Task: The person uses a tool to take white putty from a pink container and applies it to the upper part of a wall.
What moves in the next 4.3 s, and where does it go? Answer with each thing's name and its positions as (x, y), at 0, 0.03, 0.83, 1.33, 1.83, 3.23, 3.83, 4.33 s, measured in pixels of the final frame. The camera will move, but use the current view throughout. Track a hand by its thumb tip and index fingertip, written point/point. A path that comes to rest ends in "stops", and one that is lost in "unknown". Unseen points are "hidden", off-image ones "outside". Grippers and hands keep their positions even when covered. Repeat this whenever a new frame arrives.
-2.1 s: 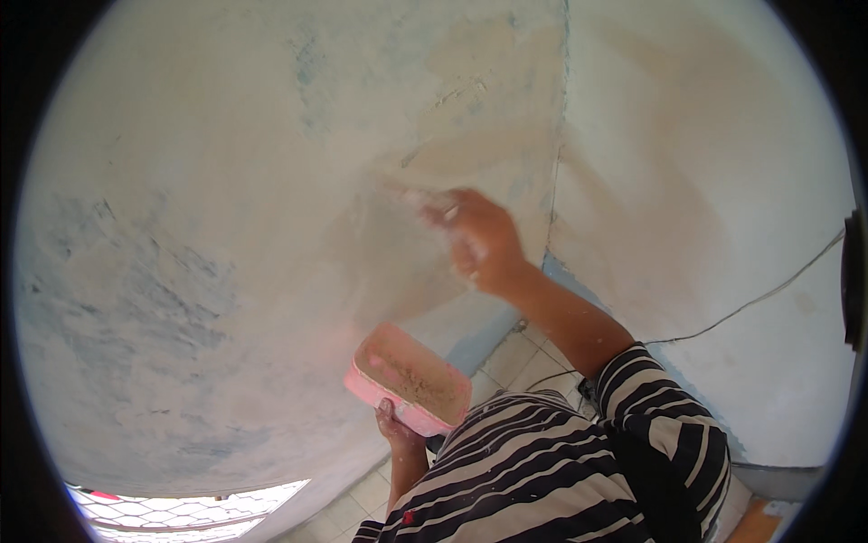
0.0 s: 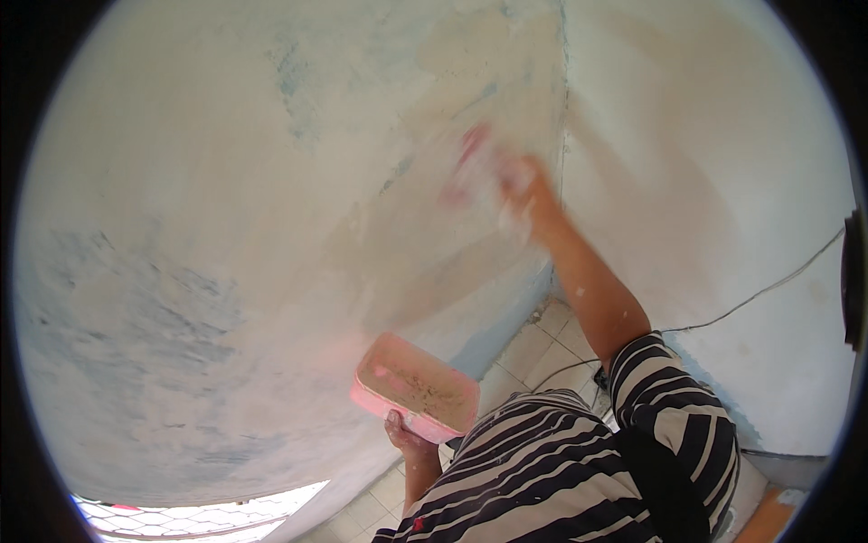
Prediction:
putty scraper with red handle: (471, 163) (508, 124) (477, 197) (532, 140) (549, 104) (550, 89) (421, 142) (408, 159)
right hand: (475, 185)/(471, 169) (499, 151)/(497, 138) (486, 206)/(473, 194) (517, 170)/(515, 155) (532, 140)/(526, 130) (534, 123)/(533, 113) (454, 191)/(449, 169) (445, 209)/(437, 182)

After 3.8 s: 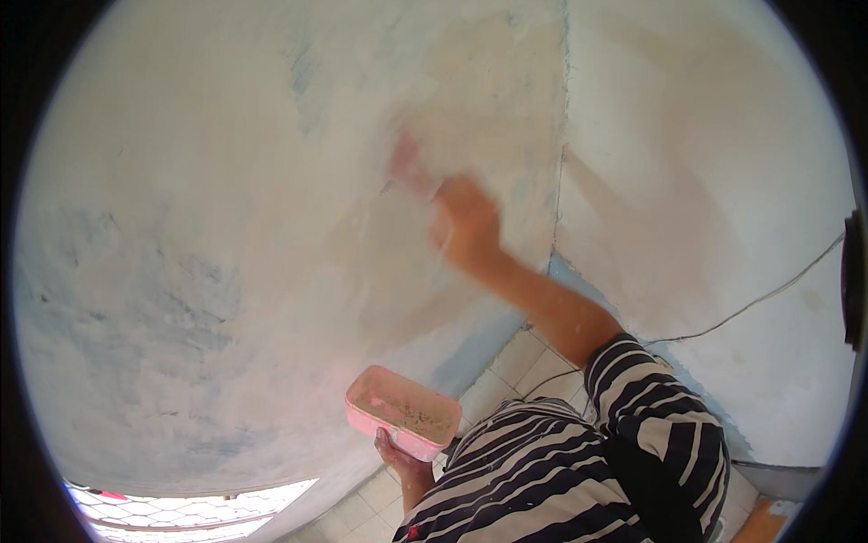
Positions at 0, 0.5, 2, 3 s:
pink plastic putty container: (403, 411) (403, 407) (401, 415) (375, 406)
putty scraper with red handle: (410, 160) (395, 177) (446, 180) (453, 438)
left hand: (376, 432)/(386, 401) (377, 427)/(384, 397) (373, 430)/(385, 405) (348, 433)/(358, 397)
right hand: (444, 213)/(438, 191) (434, 230)/(426, 203) (454, 230)/(457, 207) (471, 454)/(462, 445)

